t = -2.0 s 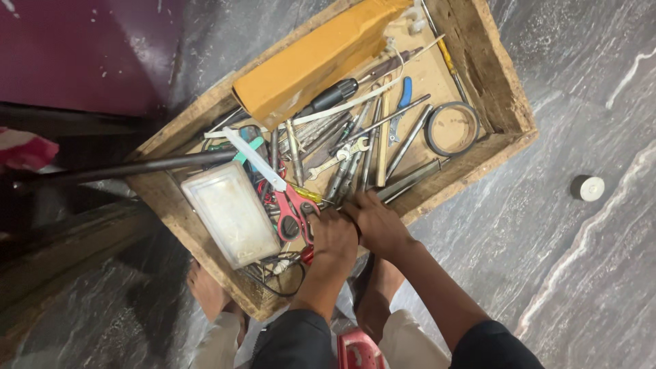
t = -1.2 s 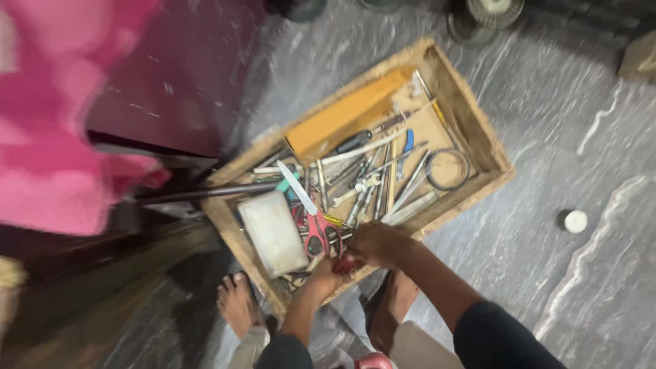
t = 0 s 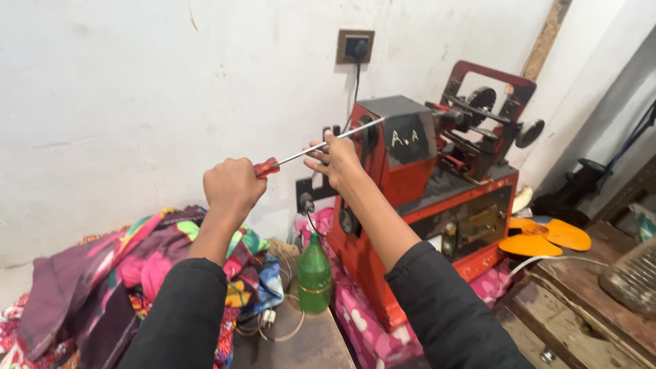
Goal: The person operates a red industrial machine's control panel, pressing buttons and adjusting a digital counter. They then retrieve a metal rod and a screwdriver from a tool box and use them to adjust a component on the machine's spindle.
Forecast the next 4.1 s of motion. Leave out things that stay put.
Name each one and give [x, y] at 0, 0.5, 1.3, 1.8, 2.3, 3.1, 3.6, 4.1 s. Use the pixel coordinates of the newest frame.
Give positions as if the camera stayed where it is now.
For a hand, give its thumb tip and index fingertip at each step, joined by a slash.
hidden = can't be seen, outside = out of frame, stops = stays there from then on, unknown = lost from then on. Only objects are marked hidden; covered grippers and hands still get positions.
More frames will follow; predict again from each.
long screwdriver with red handle: [303, 153] [278, 145] [248, 158] [265, 160] [261, 159] [262, 160] [269, 156] [272, 153]
left hand: [257, 177]/[245, 180] [227, 161]/[220, 160] [193, 184]/[181, 186] [210, 179]/[202, 182] [201, 181]/[194, 182] [206, 179]/[200, 179] [214, 173]/[209, 172] [220, 175]/[211, 169]
right hand: [331, 132]/[324, 139] [307, 136]/[302, 140] [273, 145]/[265, 152] [294, 148]/[287, 154] [289, 150]/[281, 155] [293, 150]/[285, 155] [300, 147]/[292, 155] [302, 147]/[286, 160]

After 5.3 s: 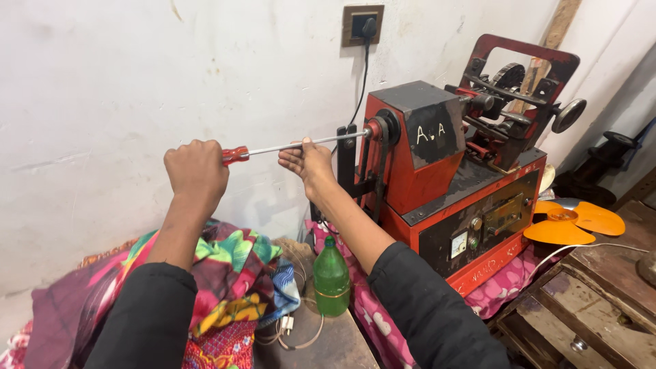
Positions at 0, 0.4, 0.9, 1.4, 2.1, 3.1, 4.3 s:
left hand: [211, 165]/[212, 167] [210, 167]/[212, 170] [211, 167]/[213, 170] [213, 168]/[215, 169] [220, 181]/[215, 180] [219, 172]/[217, 167] [340, 188]/[336, 151]
right hand: [309, 138]/[293, 146] [310, 139]/[293, 148] [323, 148]/[320, 153] [332, 158]/[357, 151] [318, 171]/[359, 152] [339, 187]/[358, 171] [418, 199]/[426, 193]

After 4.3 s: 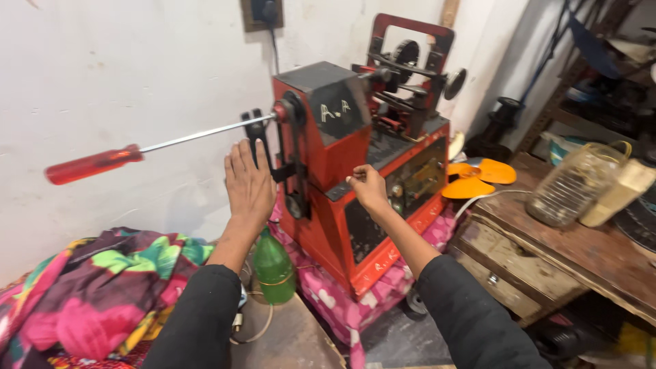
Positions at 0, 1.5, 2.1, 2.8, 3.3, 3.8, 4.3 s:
left hand: [268, 177]/[256, 140] [385, 154]/[380, 143] [247, 68]/[237, 38] [221, 71]/[215, 45] [229, 77]/[215, 51] [240, 62]/[212, 39] [261, 48]/[254, 45]
right hand: [349, 177]/[356, 171] [434, 170]/[435, 162] [351, 55]/[348, 36] [341, 57]/[335, 37] [358, 60]/[340, 38] [360, 58]/[348, 39] [362, 60]/[350, 29]

